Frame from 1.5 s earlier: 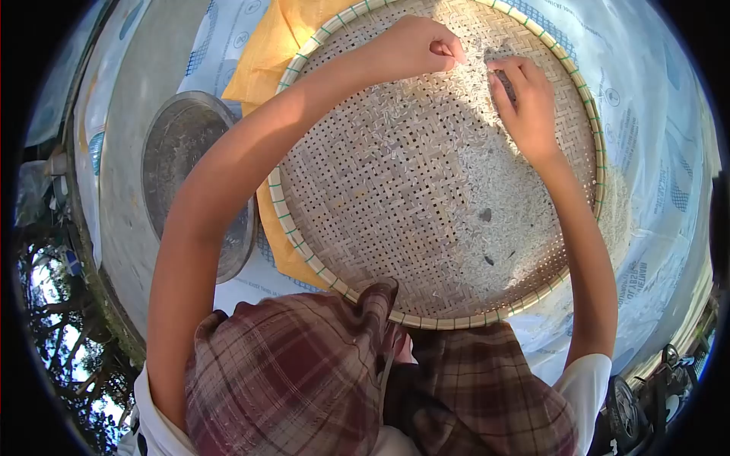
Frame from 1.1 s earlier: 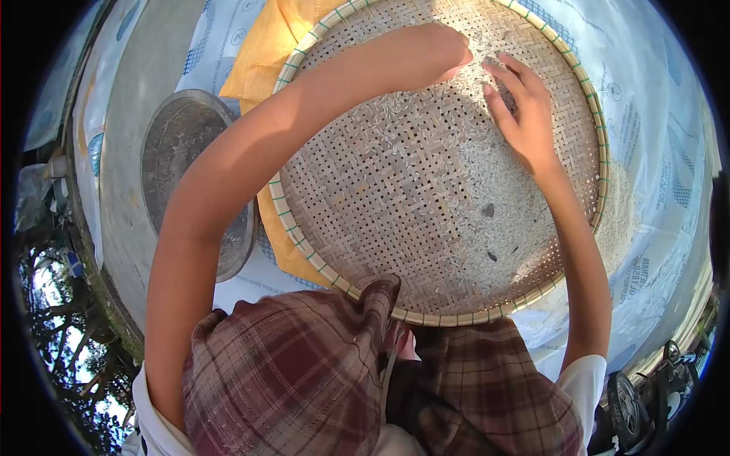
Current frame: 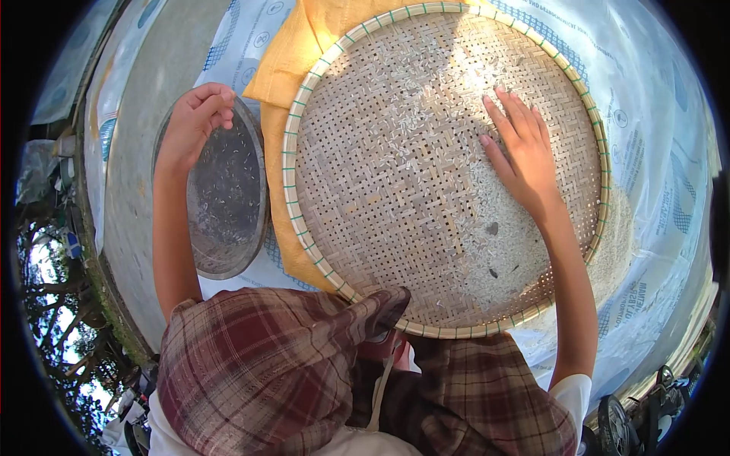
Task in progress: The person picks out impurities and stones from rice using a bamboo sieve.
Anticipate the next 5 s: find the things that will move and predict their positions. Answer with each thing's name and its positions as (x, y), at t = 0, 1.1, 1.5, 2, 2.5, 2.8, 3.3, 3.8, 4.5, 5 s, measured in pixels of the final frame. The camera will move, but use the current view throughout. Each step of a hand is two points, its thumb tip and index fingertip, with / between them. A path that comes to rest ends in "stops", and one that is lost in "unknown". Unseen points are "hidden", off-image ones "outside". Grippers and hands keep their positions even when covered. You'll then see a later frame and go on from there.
left hand: (225, 95)/(233, 96) (197, 108)/(206, 117) (384, 90)/(374, 58) (419, 171)/(438, 135) (461, 164)/(475, 129) (484, 261)/(520, 240) (474, 248)/(507, 219) (478, 253)/(501, 241) (463, 281)/(469, 276) (472, 269)/(478, 261)
right hand: (487, 138)/(489, 101) (489, 136)/(499, 114) (485, 146)/(495, 106) (498, 227)/(522, 182) (476, 207)/(494, 170) (563, 244)/(573, 205) (491, 266)/(505, 228) (505, 257)/(518, 224) (500, 274)/(519, 232) (504, 275)/(521, 230)

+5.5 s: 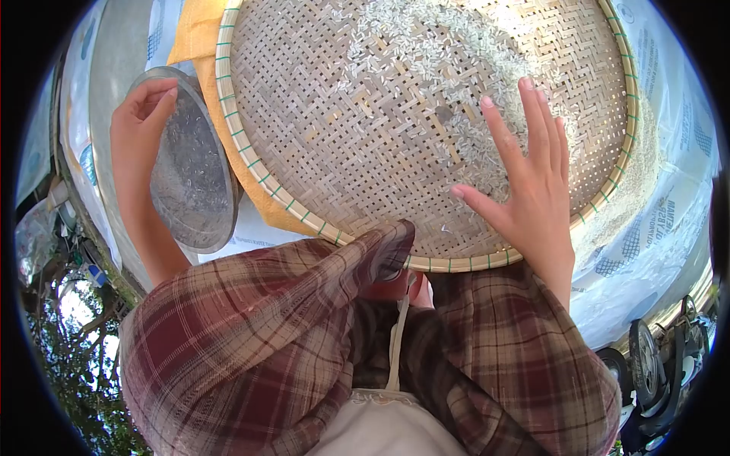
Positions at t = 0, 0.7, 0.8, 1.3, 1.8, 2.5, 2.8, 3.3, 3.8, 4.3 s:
round woven bamboo sieve: (428, 84) (429, 70) (428, 69) (419, 64) (431, 62) stops
left hand: (171, 94)/(173, 84) (239, 83)/(216, 79) (244, 89)/(228, 84) (209, 64)/(198, 51) (234, 81)/(212, 59) (428, 5)/outside (438, 16)/(434, 9) (441, 14)/(437, 4) outside outside/(465, 11)
right hand: (463, 187)/(488, 101) (605, 165)/(631, 160) (592, 172)/(598, 176) (603, 174)/(601, 178) (605, 174)/(604, 180) (549, 13)/outside (531, 20)/(536, 12) (526, 25)/(530, 17) (534, 33)/(523, 18) (485, 34)/(490, 12)

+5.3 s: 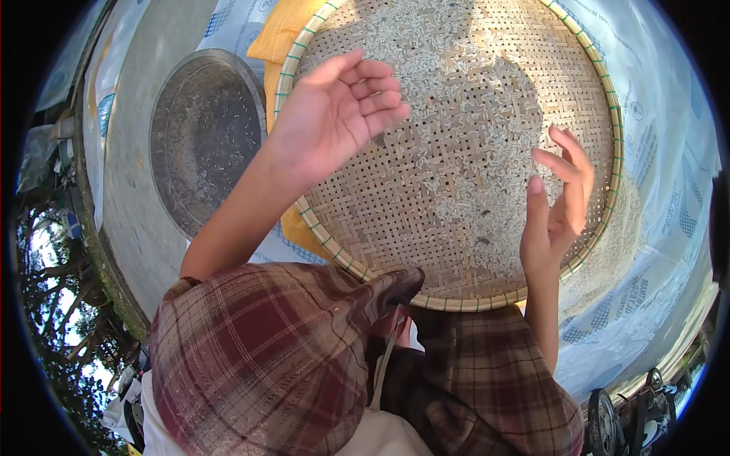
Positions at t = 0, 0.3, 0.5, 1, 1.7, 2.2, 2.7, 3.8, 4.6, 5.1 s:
left hand: (346, 48)/(377, 70) (183, 107)/(199, 110) (197, 144)/(200, 148) (440, 90)/(448, 75) (511, 160)/(512, 151) (369, 49)/(379, 41) (200, 107)/(200, 105) (359, 59)/(366, 42) (381, 75)/(384, 60) (403, 76)/(403, 68)
right hand: (528, 175)/(531, 156) (531, 172)/(538, 150) (538, 174)/(547, 155) (524, 171)/(540, 150) unknown

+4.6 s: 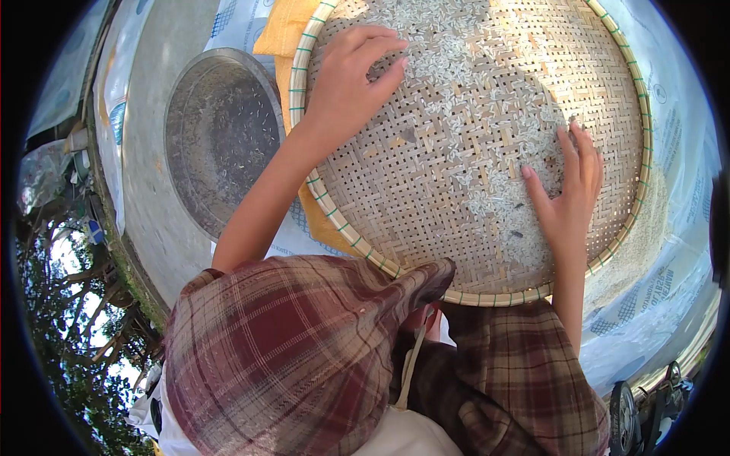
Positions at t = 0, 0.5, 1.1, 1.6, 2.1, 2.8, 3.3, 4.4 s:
left hand: (401, 63)/(402, 46) (424, 63)/(424, 54) (392, 45)/(393, 45) (276, 56)/(288, 56) (382, 62)/(386, 66) (391, 73)/(389, 65) (378, 40)/(378, 34) (370, 52)/(351, 9)

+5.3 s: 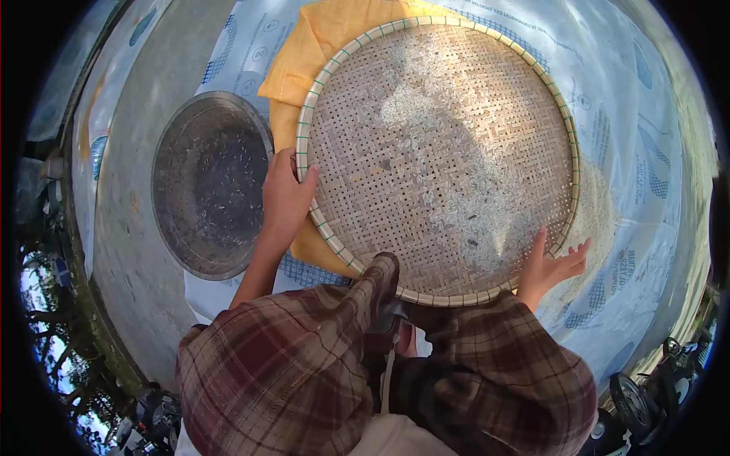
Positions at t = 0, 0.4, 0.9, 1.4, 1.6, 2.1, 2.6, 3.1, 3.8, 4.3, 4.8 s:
round woven bamboo sieve: (438, 157) (382, 138) (424, 143) (393, 126) (419, 145) (389, 131) (436, 134) (399, 120) (411, 128) (402, 130) (424, 143)
left hand: (313, 168)/(299, 157) (248, 143)/(239, 137) (270, 138)/(258, 128) (253, 141)/(242, 131) (276, 144)/(265, 132) (259, 135)/(249, 124) (276, 129)/(265, 119) (261, 135)/(251, 124) (282, 135)/(265, 116) (272, 126)/(265, 124) (276, 145)/(267, 134)
right hand: (547, 229)/(580, 232) (519, 220)/(518, 217) (543, 228)/(543, 221) (518, 229)/(522, 228) (554, 230)/(553, 227) (524, 231)/(529, 228) (542, 227)/(548, 228) (527, 227)/(533, 223) (532, 224)/(535, 220) (521, 220)/(524, 219) (540, 224)/(543, 225)

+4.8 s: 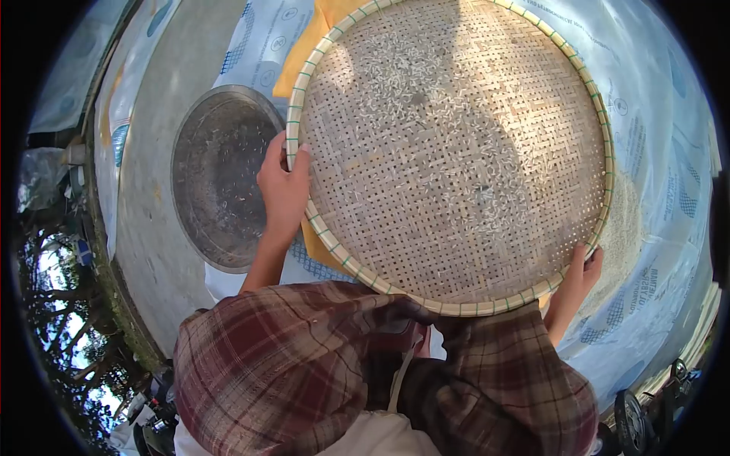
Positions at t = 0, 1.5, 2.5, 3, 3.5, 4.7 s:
round woven bamboo sieve: (452, 146) (421, 128) (433, 134) (435, 135) (435, 137) (441, 144)
left hand: (295, 143)/(286, 131) (289, 132)/(276, 117) (398, 85)/(393, 49) (442, 67)/(445, 37) (463, 237)/(490, 205) (298, 137)/(296, 140)
right hand: (568, 240)/(571, 240) (549, 240)/(562, 233) (556, 231)/(557, 228) (556, 230)/(556, 228) (555, 231)/(555, 226) (565, 252)/(568, 269)

